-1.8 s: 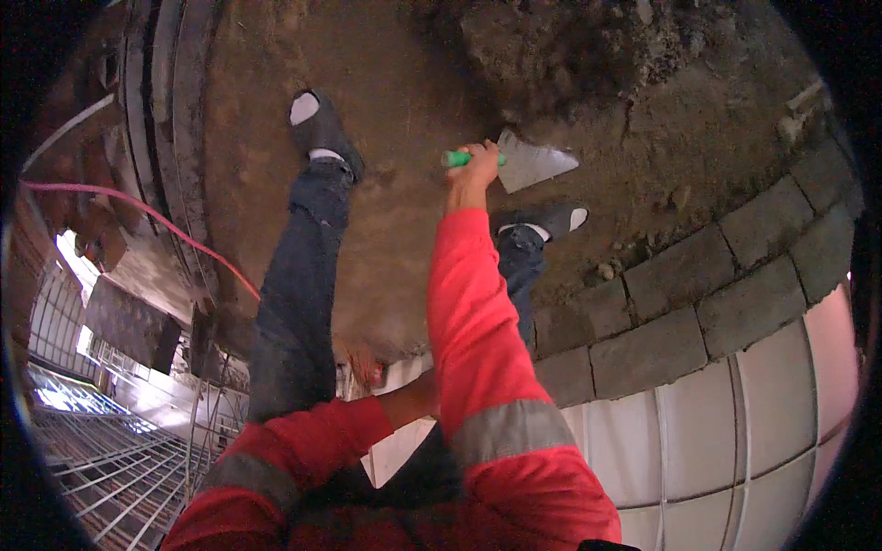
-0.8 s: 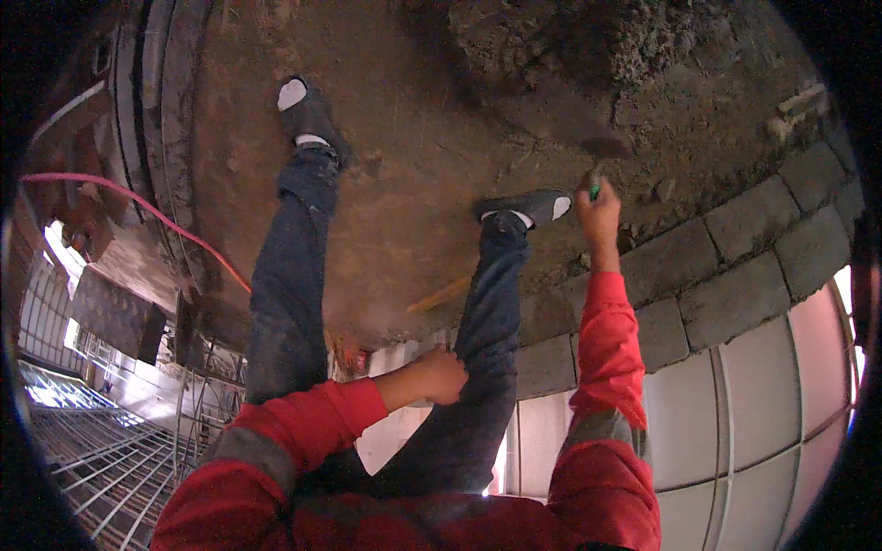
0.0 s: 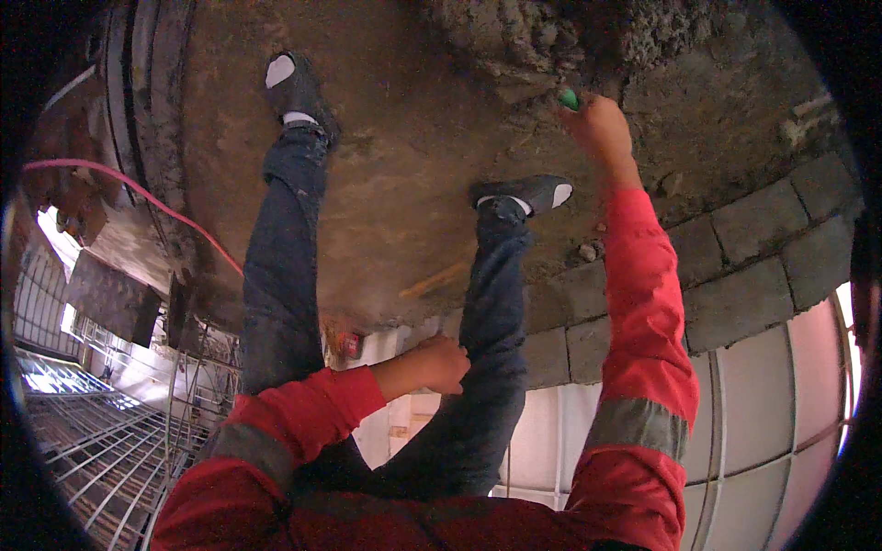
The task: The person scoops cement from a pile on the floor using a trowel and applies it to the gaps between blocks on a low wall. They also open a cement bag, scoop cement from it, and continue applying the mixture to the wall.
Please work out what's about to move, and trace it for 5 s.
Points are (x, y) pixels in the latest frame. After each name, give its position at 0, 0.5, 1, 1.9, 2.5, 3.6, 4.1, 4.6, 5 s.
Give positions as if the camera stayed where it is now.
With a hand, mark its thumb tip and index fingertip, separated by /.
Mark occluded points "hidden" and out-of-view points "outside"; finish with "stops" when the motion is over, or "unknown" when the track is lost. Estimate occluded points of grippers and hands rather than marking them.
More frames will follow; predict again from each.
trowel with green handle: (549, 80) (617, 54) (444, 30) (547, 35) (595, 14) hidden (534, 423) (529, 409) outside
left hand: (457, 391)/(453, 370) (462, 392)/(459, 369) (460, 391)/(455, 366) (450, 403)/(453, 372) (431, 318)/(421, 288) (127, 359)/(124, 335) (85, 378)/(79, 350) (79, 381)/(73, 351) unknown
right hand: (563, 111)/(583, 111) (634, 99)/(638, 106) (447, 55)/(469, 61) (533, 51)/(536, 82) (583, 30)/(597, 52) outside/(642, 533) (493, 438)/(503, 422) (479, 426)/(485, 413) (525, 549)/(521, 530)

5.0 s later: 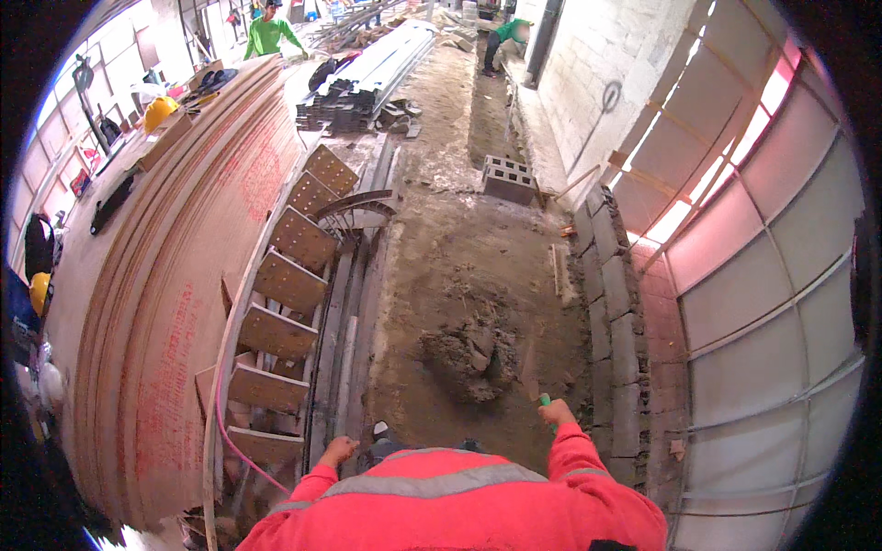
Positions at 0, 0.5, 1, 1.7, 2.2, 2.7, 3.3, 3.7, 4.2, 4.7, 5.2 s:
trowel with green handle: (533, 377) (514, 410) (478, 336) (497, 359) (546, 304) (508, 257) (513, 239) (532, 209) (551, 178) (574, 205) (567, 197)
white woven cement bag with red print: hidden hidden hidden (445, 146) (445, 146) (445, 146) (445, 146) (445, 146) (457, 162) (477, 167) (519, 161)
left hand: (359, 443)/(353, 449) (299, 422)/(296, 430) (312, 388)/(307, 394) (328, 302)/(320, 308) (364, 178)/(359, 180) (373, 184)/(366, 186) (396, 178)/(390, 182) (424, 179)/(418, 183) (454, 186)/(443, 185) (468, 177)/(462, 179) (530, 187)/(526, 182)
right hand: (542, 410)/(547, 416) (514, 436)/(525, 440) (488, 368)/(497, 373) (492, 373)/(499, 384) (531, 314)/(526, 329) (504, 263)/(501, 272) (509, 252)/(507, 259) (530, 222)/(528, 229) (553, 193)/(554, 199) (581, 216)/(582, 221) (574, 207)/(574, 211)

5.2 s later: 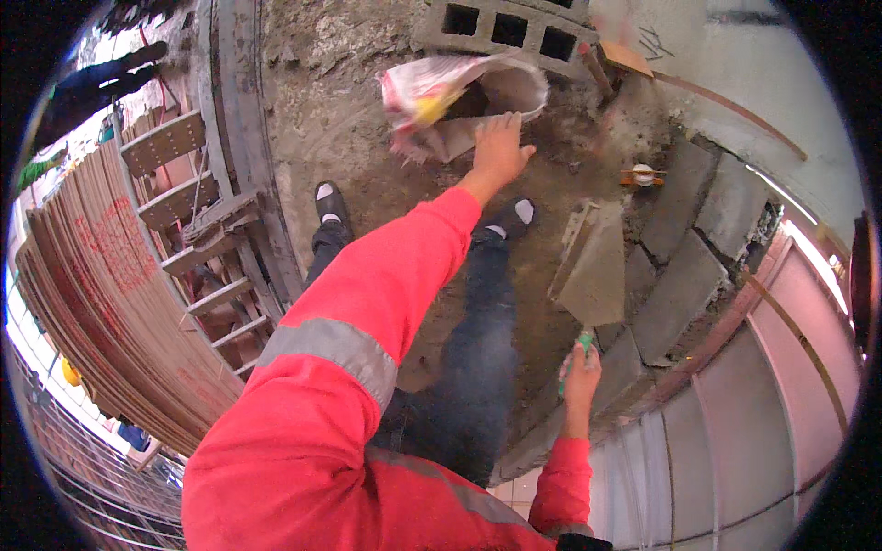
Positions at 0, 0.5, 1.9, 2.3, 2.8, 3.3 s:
trowel with green handle: (595, 291) (554, 194) (485, 163) stops
white woven cement bag with red print: (462, 103) (452, 90) (426, 107) (398, 94) (423, 105) (416, 111)
left hand: (528, 143)/(519, 119) (449, 135)/(425, 102) (357, 79)/(365, 83) (397, 117)/(386, 134) (407, 143)/(413, 135) (370, 130)/(385, 130)
right hand: (580, 344)/(576, 345) (547, 218)/(545, 223) (540, 122)/(529, 119) (467, 101)/(478, 85) (496, 60)/(502, 65) (547, 92)/(546, 99)

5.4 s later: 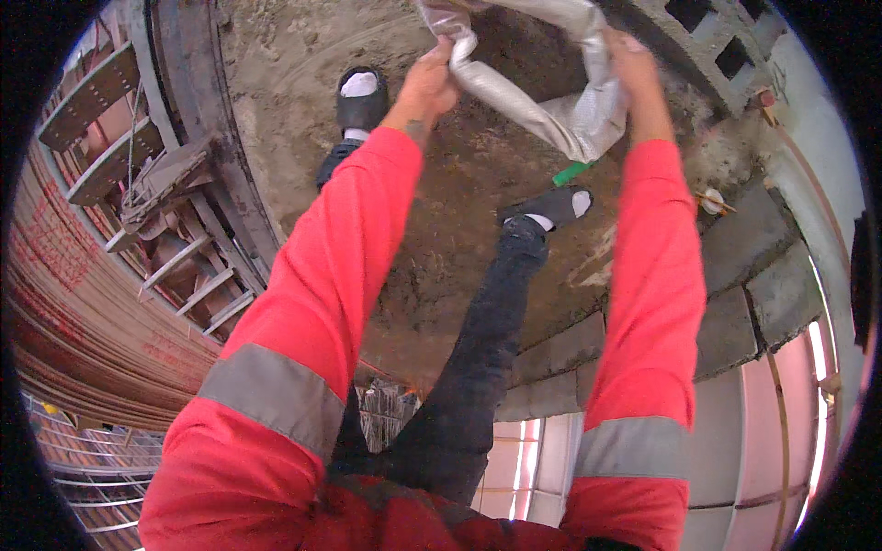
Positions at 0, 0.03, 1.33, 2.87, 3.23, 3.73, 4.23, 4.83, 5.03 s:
trowel with green handle: (575, 171) (575, 171) (575, 171) (575, 171) (575, 171) (575, 171) (575, 171) (603, 172) (696, 187)
left hand: (442, 36)/(465, 38) (434, 42)/(457, 47) outside (407, 35)/(415, 39) (434, 33)/(423, 11) outside outside (440, 81)/(423, 82) (414, 120)/(403, 114)
right hand: (604, 29)/(603, 36) (616, 32)/(612, 39) (664, 84)/(651, 87) (635, 63)/(632, 70) (630, 70)/(641, 82) (610, 106)/(611, 105) (637, 120)/(624, 116) (604, 154)/(603, 156) (646, 184)/(641, 182)

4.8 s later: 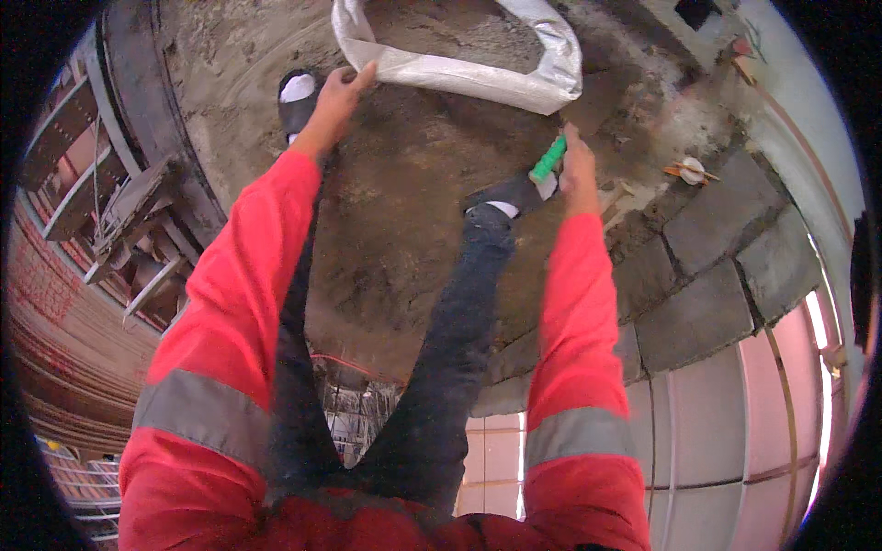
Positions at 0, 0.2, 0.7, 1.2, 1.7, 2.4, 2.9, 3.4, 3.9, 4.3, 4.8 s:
trowel with green handle: (560, 146) (667, 150) (624, 134) (474, 30) (480, 35) (472, 66) (630, 179) (752, 440) (778, 427) (787, 405) (749, 404)
left hand: (374, 72)/(360, 76) (350, 116)/(343, 112) (387, 214)/(388, 211) (457, 97)/(445, 107) (394, 197)/(401, 206) (375, 209)/(375, 221) (353, 246)/(343, 256) (465, 347)/(434, 341) (567, 407)/(537, 396) (577, 406)/(544, 395) (619, 373)/(587, 364)
right hand: (566, 129)/(565, 132) (613, 156)/(609, 155) (574, 141)/(582, 154) (564, 95)/(582, 88) (505, 76)/(529, 88) (503, 106)/(513, 131) (578, 174)/(567, 186) (715, 373)/(693, 372) (757, 373)/(741, 367) (767, 352)/(756, 345) (715, 376)/(708, 368)

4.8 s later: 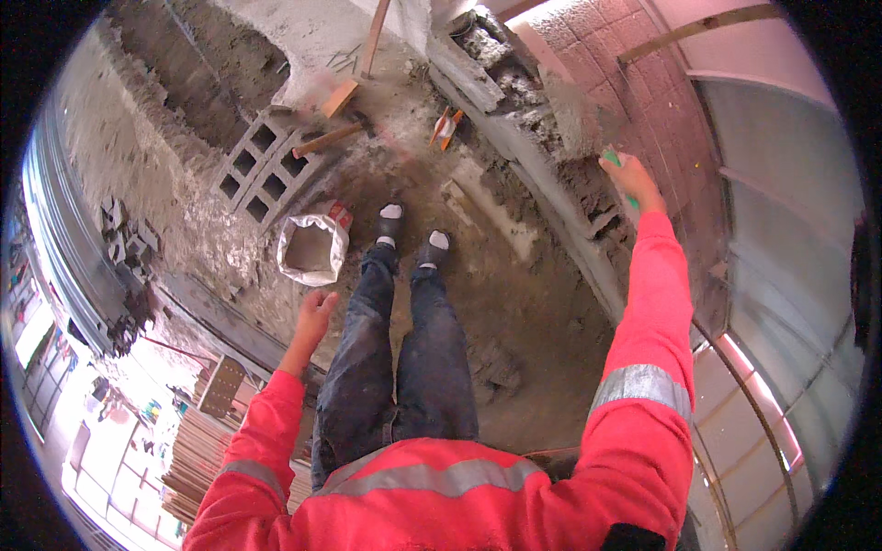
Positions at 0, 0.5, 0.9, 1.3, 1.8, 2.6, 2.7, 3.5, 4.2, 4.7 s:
trowel with green handle: (582, 127) (611, 179) (572, 120) (529, 62) (577, 113) (613, 190) (612, 196) (649, 274) (640, 257) (641, 283)
left hand: (333, 296)/(330, 304) (319, 291)/(313, 296) (320, 294)/(316, 298) (318, 299)/(315, 303) (311, 298)/(308, 303) (314, 272)/(307, 272) (316, 271)/(310, 270) (374, 302)/(362, 300) (419, 342)/(408, 341) (432, 337)/(422, 335)
right hand: (602, 159)/(611, 161) (623, 217)/(632, 218) (589, 158)/(599, 159) (549, 89)/(563, 87) (599, 157)/(608, 148) (615, 233)/(622, 233) (606, 241)/(607, 246) (638, 317)/(641, 321) (643, 286)/(649, 277) (640, 318)/(649, 309)

